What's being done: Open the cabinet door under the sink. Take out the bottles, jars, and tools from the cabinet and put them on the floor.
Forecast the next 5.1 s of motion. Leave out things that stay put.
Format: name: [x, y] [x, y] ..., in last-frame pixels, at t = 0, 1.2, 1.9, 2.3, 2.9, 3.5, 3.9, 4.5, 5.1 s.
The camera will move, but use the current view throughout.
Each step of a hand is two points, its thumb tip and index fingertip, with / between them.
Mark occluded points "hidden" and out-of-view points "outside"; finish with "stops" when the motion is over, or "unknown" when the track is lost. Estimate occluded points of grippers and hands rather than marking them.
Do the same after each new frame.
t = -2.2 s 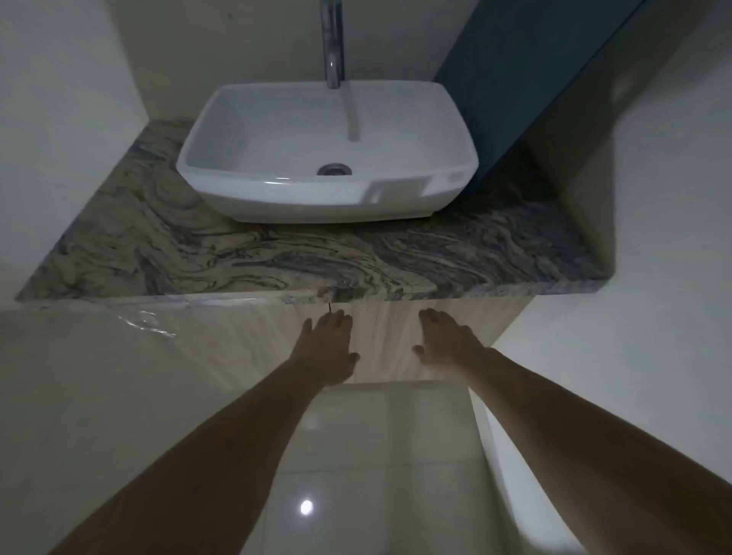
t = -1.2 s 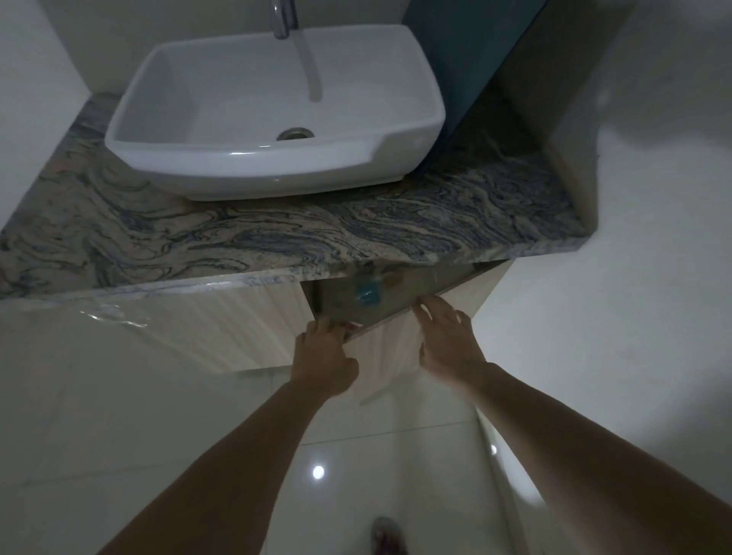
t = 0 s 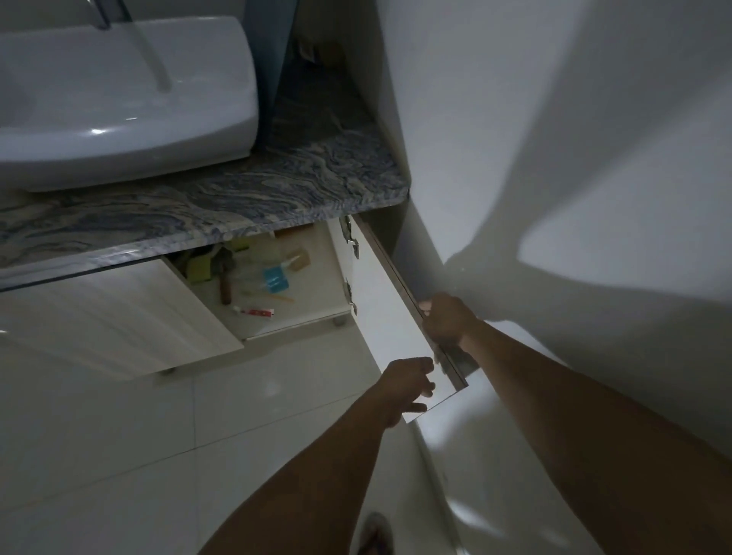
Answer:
light wood cabinet door: [398, 320] [278, 309] stops
light wood cabinet door: [120, 318] [125, 318] [124, 365] [75, 394] [22, 415] outside outside stops
left hand: [428, 391]/[439, 366] [58, 299]/[57, 313] [28, 341]/[39, 350] outside outside outside [31, 366]/[35, 349] [191, 329]/[185, 315] [226, 300]/[222, 290]
right hand: [427, 320]/[421, 307] [135, 305]/[122, 260] [104, 347]/[100, 357] [58, 425]/[30, 443] outside outside [122, 333]/[136, 308] [241, 303]/[248, 293] [261, 280]/[264, 267]

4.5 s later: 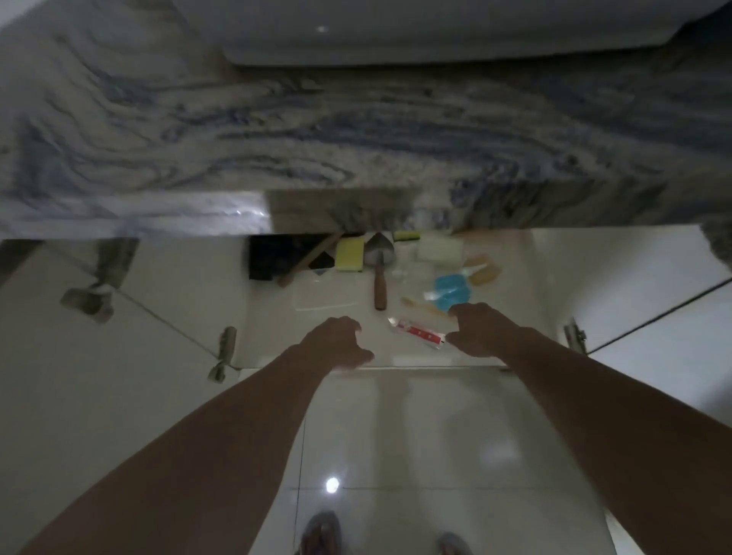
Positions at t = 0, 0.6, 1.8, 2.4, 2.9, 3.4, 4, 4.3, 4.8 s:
large amber pump bottle: hidden [457, 257] [463, 219] [479, 209] [511, 244] [525, 329] [529, 416] [522, 420] [522, 410]
left hand: [372, 354]/[357, 325] [389, 307]/[384, 291] [443, 247]/[437, 241] [442, 249]/[435, 244] [479, 232]/[488, 232] [520, 302]/[516, 310] [531, 397]/[528, 394] [511, 414]/[520, 417] [504, 419]/[521, 407]
right hand: [450, 330]/[454, 314] [440, 289]/[447, 272] [464, 221]/[461, 204] [470, 224]/[480, 190] [499, 253]/[523, 211] [522, 341]/[540, 305] [528, 432]/[554, 407] [524, 437]/[541, 412] [532, 427]/[547, 402]

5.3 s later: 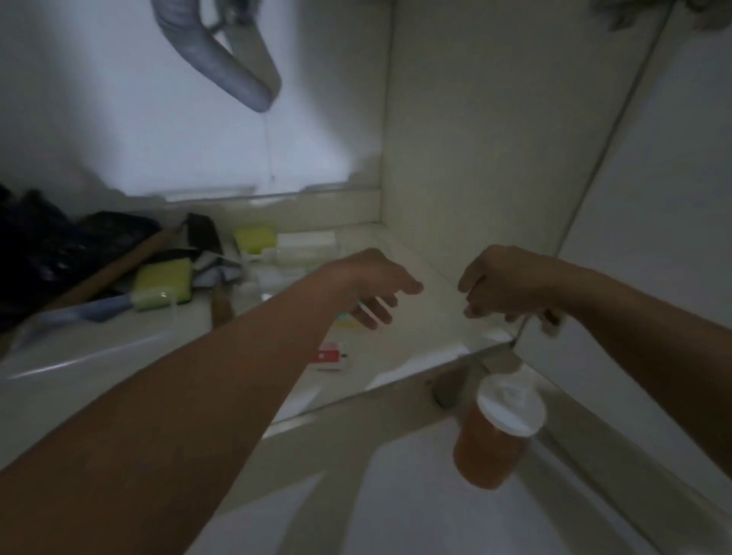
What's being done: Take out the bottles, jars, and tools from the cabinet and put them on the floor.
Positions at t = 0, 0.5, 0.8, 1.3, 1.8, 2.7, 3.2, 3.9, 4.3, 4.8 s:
cream square pump bottle: [305, 248] [305, 248] [299, 245] [305, 226] [366, 190] [441, 483] [444, 470] stops
small clear bottle: [280, 278] [280, 278] [282, 281] [276, 266] [298, 214] [400, 492] [412, 480] [407, 485] stops
blue square pump bottle: [340, 290] [340, 290] [340, 290] [340, 290] [340, 290] [340, 290] [340, 290] [340, 290] [340, 287] [337, 275]
yellow square pump bottle: [372, 266] [372, 266] [372, 266] [372, 266] [372, 266] [372, 266] [372, 266] [372, 266] [370, 264] [398, 252]
left hand: [423, 288]/[405, 291] [275, 263]/[259, 255] [291, 277]/[271, 267] [287, 281]/[270, 248] [321, 227]/[299, 180] [419, 514]/[398, 472] [430, 525]/[398, 448] [349, 287]/[309, 256] [346, 302]/[318, 275] [344, 277]/[329, 241]
right hand: [465, 310]/[460, 291] [330, 241]/[333, 221] [310, 261]/[296, 224] [310, 243]/[303, 198] [374, 221]/[383, 176] [459, 505]/[441, 444] [472, 463]/[459, 440] [377, 261]/[371, 243] [368, 273]/[344, 240] [404, 270]/[400, 222]

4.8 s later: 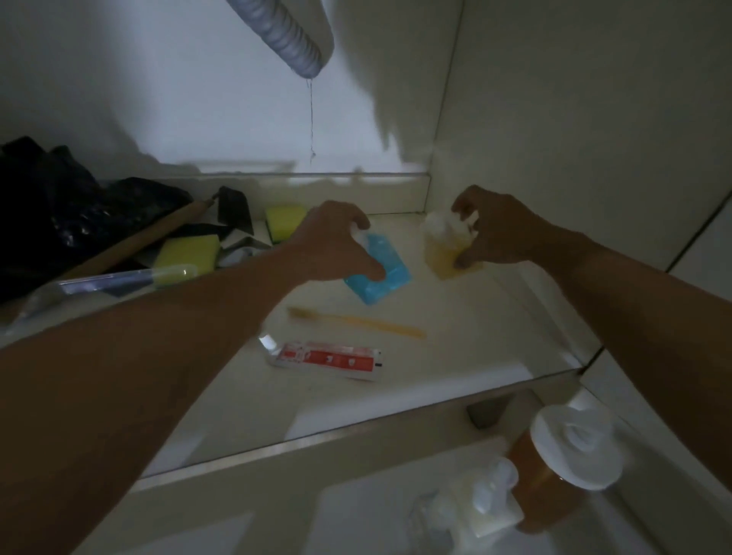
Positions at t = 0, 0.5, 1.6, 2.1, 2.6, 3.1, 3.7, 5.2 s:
blue square pump bottle: [376, 270] [346, 480] outside outside stops
yellow square pump bottle: [448, 248] [457, 450] outside outside stops
red and white toothpaste tube: [326, 358] [326, 358] [326, 358] [326, 358] [336, 358] [353, 383] outside outside
orange toothbrush: [357, 322] [357, 322] [357, 322] [357, 322] [349, 323] [373, 340] outside outside
left hand: [384, 273]/[370, 230] [375, 522]/[357, 426] outside/[317, 539] [359, 530]/[342, 477] [297, 347]/[265, 303] [316, 344]/[300, 324] outside [266, 344]/[253, 341]
right hand: [454, 271]/[454, 213] [471, 486]/[459, 408] outside/[384, 511] [397, 489]/[381, 434] [359, 315]/[350, 304] [380, 335]/[377, 332] outside [333, 357]/[336, 342]

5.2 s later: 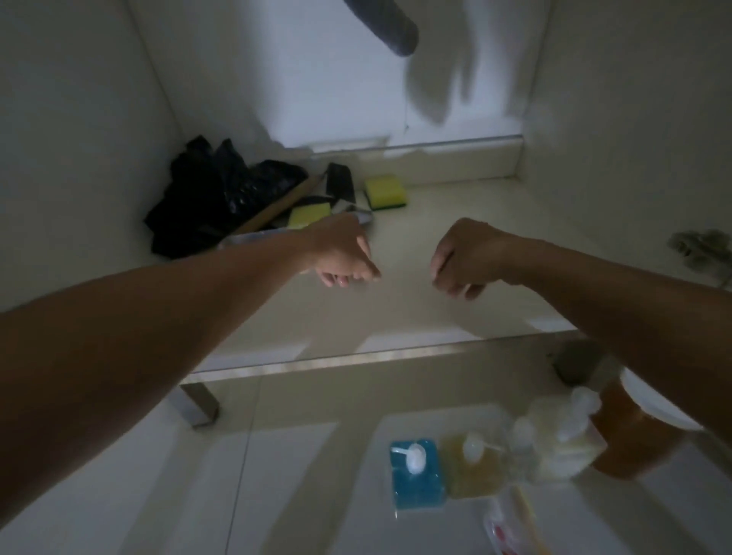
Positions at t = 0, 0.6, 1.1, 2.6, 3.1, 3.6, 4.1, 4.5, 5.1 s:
yellow and green sponge: [309, 215] [309, 215] [313, 230] hidden [242, 484] [258, 524] [277, 519] [265, 504] [265, 504]
yellow and green sponge: [385, 191] [385, 191] [385, 198] hidden [348, 445] [342, 507] [345, 512] [332, 491] [332, 491]
trowel with wooden handle: [352, 213] [352, 213] [352, 213] [352, 213] [352, 213] [352, 213] [352, 213] [352, 213] [369, 239]
left hand: [383, 275]/[372, 273] [307, 221]/[304, 212] [331, 219]/[323, 175] unknown
right hand: [434, 288]/[435, 278] [379, 206]/[380, 206] [373, 197]/[381, 194] unknown

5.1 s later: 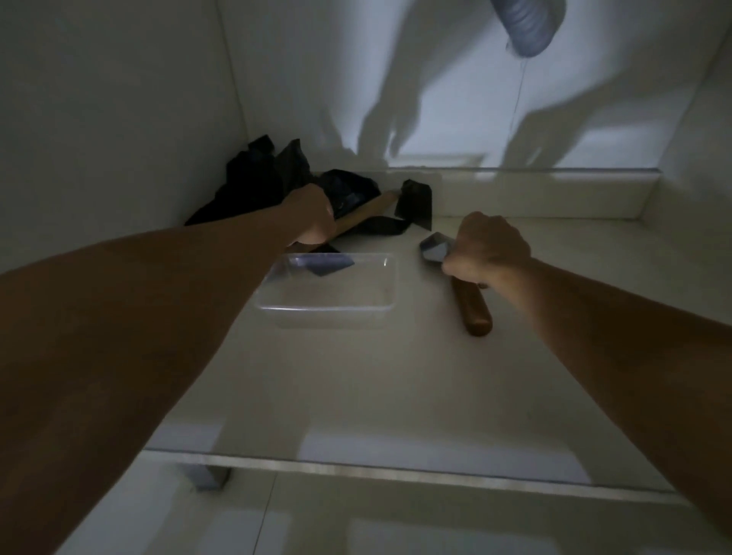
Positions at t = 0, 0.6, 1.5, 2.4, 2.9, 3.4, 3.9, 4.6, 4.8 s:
small hoe with long wooden handle: [329, 229] [335, 211] outside outside outside outside outside stops
trowel with wooden handle: [460, 280] [468, 276] [396, 362] outside outside outside outside stops
clear plastic container: [328, 288] [328, 288] [328, 288] [328, 288] [328, 288] [328, 288] [328, 288] [343, 288] [374, 332]
left hand: [330, 220]/[323, 230] [338, 212]/[333, 194] [127, 270]/[139, 316] outside outside outside [170, 421]/[177, 390] [282, 280]/[280, 285] [294, 321]/[296, 328]
right hand: [445, 260]/[460, 253] [448, 263]/[468, 246] [338, 355]/[377, 267] outside outside outside [256, 383]/[258, 387] [403, 278]/[404, 272] [458, 300]/[456, 299]

